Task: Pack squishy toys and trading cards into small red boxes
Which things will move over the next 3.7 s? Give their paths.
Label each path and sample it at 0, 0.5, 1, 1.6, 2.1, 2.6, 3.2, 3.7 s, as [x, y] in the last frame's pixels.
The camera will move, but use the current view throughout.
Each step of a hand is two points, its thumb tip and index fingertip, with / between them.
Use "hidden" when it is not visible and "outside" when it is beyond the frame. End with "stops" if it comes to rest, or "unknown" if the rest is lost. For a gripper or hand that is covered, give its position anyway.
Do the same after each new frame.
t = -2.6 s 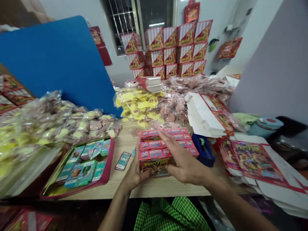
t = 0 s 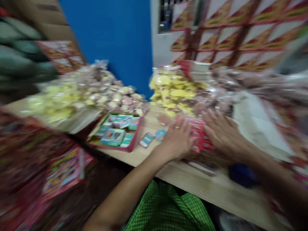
red display carton of boxes: [198, 140] [191, 137] [191, 137] [191, 137] [191, 137] [190, 137] [188, 136] [186, 140]
small flat red toy box: [63, 172] [63, 172] [112, 152] [233, 169] [217, 162] [208, 159] hidden hidden
left hand: [197, 137]/[195, 127] [138, 139]/[129, 125] [128, 174]/[102, 149] [183, 134]/[183, 126] [183, 135]/[182, 126] [180, 130]/[178, 121] [189, 130]/[192, 126] [198, 128]/[194, 119]

